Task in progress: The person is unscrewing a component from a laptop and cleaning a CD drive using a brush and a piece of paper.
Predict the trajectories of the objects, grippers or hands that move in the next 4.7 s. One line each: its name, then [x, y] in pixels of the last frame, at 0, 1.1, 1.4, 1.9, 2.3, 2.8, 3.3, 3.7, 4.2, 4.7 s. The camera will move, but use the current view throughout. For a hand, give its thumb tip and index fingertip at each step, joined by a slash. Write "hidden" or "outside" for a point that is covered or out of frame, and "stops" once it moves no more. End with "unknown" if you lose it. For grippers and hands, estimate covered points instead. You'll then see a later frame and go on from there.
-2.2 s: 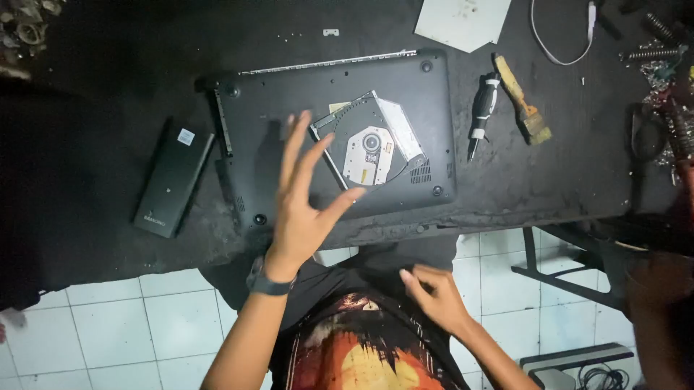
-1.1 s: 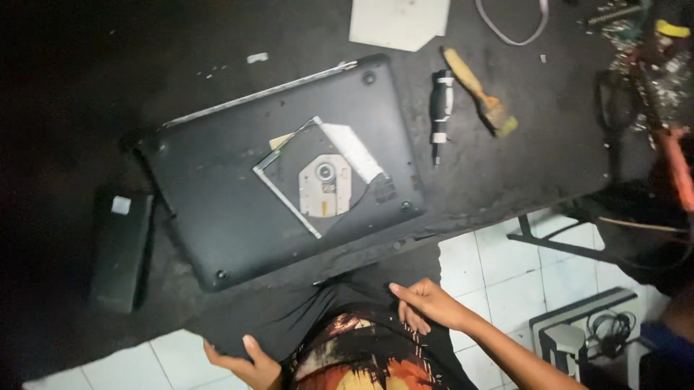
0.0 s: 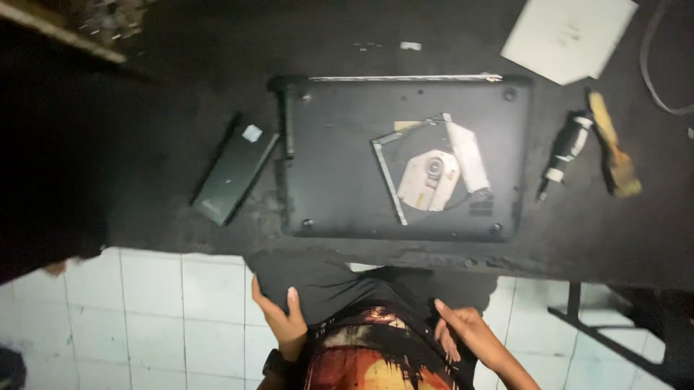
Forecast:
black and white screwdriver: [567, 149] [567, 149] [567, 149] [580, 150] [391, 308] [394, 327] [345, 300] [347, 305] [349, 302] [351, 308]
small metal screwdriver bit: [539, 199] [539, 199] hidden hidden hidden [417, 320] [575, 172] [568, 155] [572, 147] [572, 147]
left hand: [288, 290]/[256, 276] [292, 279]/[260, 270] [292, 285]/[260, 278] [287, 284]/[258, 277] [292, 295]/[300, 281] [393, 324]/[409, 329] [350, 293]/[359, 295] [357, 297]/[372, 288] [359, 290]/[377, 285] [364, 297]/[375, 296]
right hand: [435, 301]/[443, 347] [526, 277]/[501, 293] [547, 178]/[571, 195] [581, 178]/[568, 200] [435, 321]/[430, 314] [433, 320]/[430, 319] [584, 177]/[584, 183] [586, 157]/[582, 159] [555, 179]/[571, 179] [566, 180]/[572, 183]

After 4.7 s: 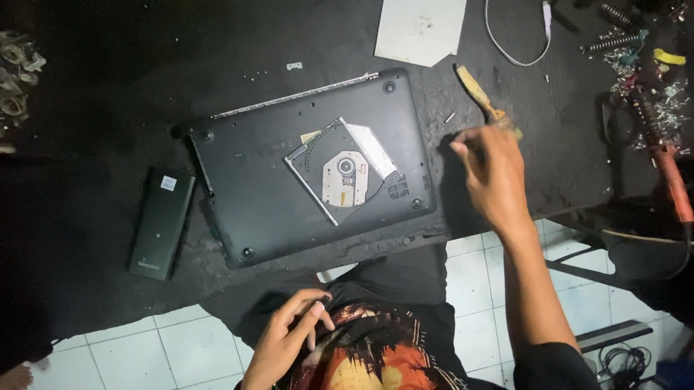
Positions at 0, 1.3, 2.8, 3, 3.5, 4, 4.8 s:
black and white screwdriver: [310, 320] [321, 322] [367, 287] [374, 274] [457, 155] [405, 136] [372, 147]
small metal screwdriver bit: [455, 141] [347, 304] [318, 302] [327, 286] [401, 175] [359, 153] hidden
left hand: [319, 306]/[332, 301] [344, 308]/[348, 314] [339, 301]/[324, 305] [348, 284]/[336, 289] [340, 198]/[310, 154] [346, 199]/[324, 154] [346, 199]/[326, 156]
right hand: [453, 146]/[461, 147] [362, 297]/[361, 302] [378, 298]/[363, 280] [363, 291]/[357, 276] [435, 153]/[504, 125] [381, 143]/[434, 113] [369, 156]/[379, 133]

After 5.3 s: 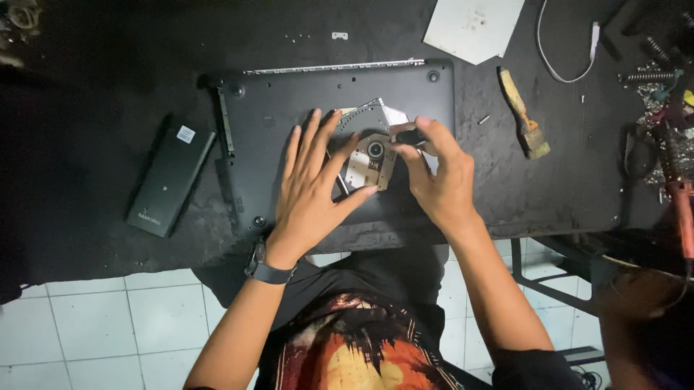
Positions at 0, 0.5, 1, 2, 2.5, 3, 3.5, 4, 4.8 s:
black and white screwdriver: [409, 134] [411, 132] [414, 133] [415, 129] [424, 123] [419, 125] [423, 123] [424, 124] [417, 133]
left hand: [374, 188]/[363, 131] [374, 186]/[362, 132] [374, 185]/[363, 135] [374, 186]/[362, 135] [374, 185]/[360, 139] [374, 186]/[361, 136] [374, 184]/[358, 136] [375, 186]/[360, 137] [385, 212]/[363, 132]
right hand: [402, 145]/[422, 124] [401, 138]/[421, 119] [408, 144]/[428, 120] [404, 137]/[425, 114] [396, 138]/[443, 99] [408, 142]/[432, 105] [405, 139]/[441, 103] [404, 138]/[442, 101] [402, 144]/[428, 113]

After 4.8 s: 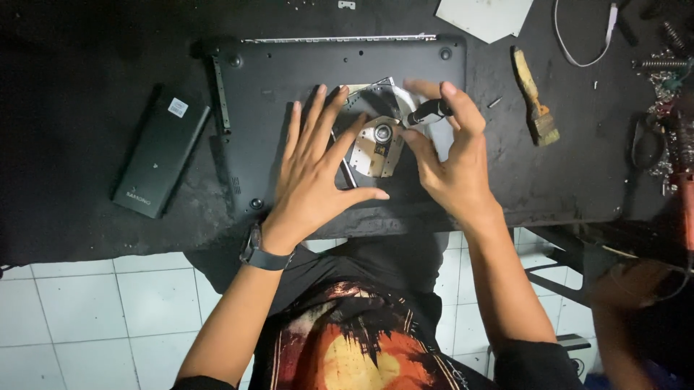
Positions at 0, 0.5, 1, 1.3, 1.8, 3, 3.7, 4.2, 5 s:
black and white screwdriver: [429, 112] [429, 115] [433, 118] [436, 116] [435, 113] [457, 150] [466, 131] [455, 135] [429, 138]
small metal screwdriver bit: hidden hidden hidden hidden hidden [403, 132] [403, 140] [401, 138] [390, 140]
left hand: [388, 197]/[369, 110] [389, 188]/[371, 113] stops
right hand: [411, 125]/[445, 89] [410, 127]/[447, 93] [403, 125]/[455, 94] [420, 124]/[458, 95] [406, 125]/[457, 89] [431, 139]/[512, 145] [434, 135]/[510, 125] [422, 139]/[490, 133] [412, 148]/[453, 136]

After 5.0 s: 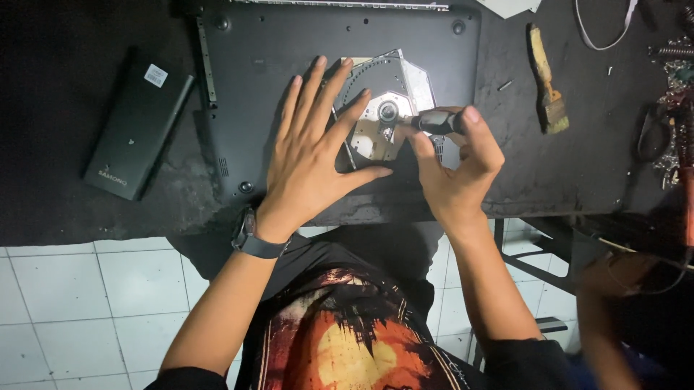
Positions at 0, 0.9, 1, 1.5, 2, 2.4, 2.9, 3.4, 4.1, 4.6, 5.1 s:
black and white screwdriver: [437, 121] [420, 105] [407, 102] [386, 73] [385, 79] [358, 81] [346, 80] [338, 78] [351, 76] [386, 100] [389, 124]
small metal screwdriver bit: [395, 121] [397, 121] [397, 122] [400, 119] [404, 120] [399, 119] [396, 118] [393, 120] [392, 120] [395, 122] [385, 142]
left hand: [392, 169]/[374, 89] [396, 168]/[373, 87] [395, 170]/[373, 88] [398, 173]/[374, 88] [399, 173]/[374, 88] [400, 171]/[376, 89] [405, 175]/[373, 88] [403, 174]/[373, 89] [397, 172]/[375, 85] [396, 166]/[375, 85] [395, 166]/[375, 85]
right hand: [417, 131]/[467, 119] [414, 123]/[479, 101] [423, 126]/[476, 114] [415, 135]/[495, 114] [431, 124]/[506, 114] [439, 130]/[489, 128] [436, 129]/[485, 118] [415, 123]/[467, 123] [413, 126]/[461, 113] [420, 135]/[469, 122] [413, 148]/[452, 152]

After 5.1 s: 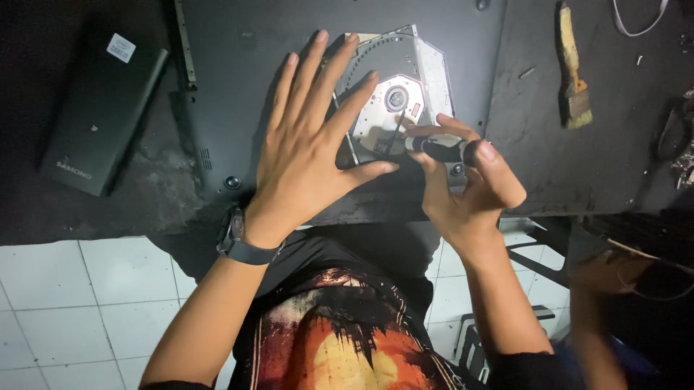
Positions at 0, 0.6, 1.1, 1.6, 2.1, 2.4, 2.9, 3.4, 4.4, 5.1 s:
black and white screwdriver: [440, 147] [480, 122] [510, 103] [512, 118] hidden [684, 120] [639, 126] stops
wooden-handled paintbrush: [573, 70] [573, 70] [573, 70] [573, 70] [573, 70] [573, 70] [568, 65] [474, 105] [459, 112] [461, 118]
open laptop CD drive: [390, 97] [390, 94] [390, 91] [391, 91] [390, 102] [384, 104] stops
small metal screwdriver bit: [395, 140] [402, 119] [409, 101] [446, 107] [491, 113] hidden hidden hidden hidden hidden
left hand: [403, 166]/[383, 71] [401, 158]/[379, 71] [397, 156]/[382, 67] [397, 157]/[384, 65] [391, 161]/[384, 75] [392, 175]/[366, 55] [390, 170]/[364, 54] [391, 176]/[362, 58] [389, 172]/[357, 51] [389, 172]/[358, 51]
right hand: [423, 146]/[477, 158] [432, 117]/[490, 122] [437, 110]/[491, 103] [430, 113]/[486, 99] [523, 111]/outside [541, 135]/[590, 67] [561, 73]/[579, 78] [460, 99]/[469, 93] [453, 103]/[448, 105] [446, 105]/[437, 121]

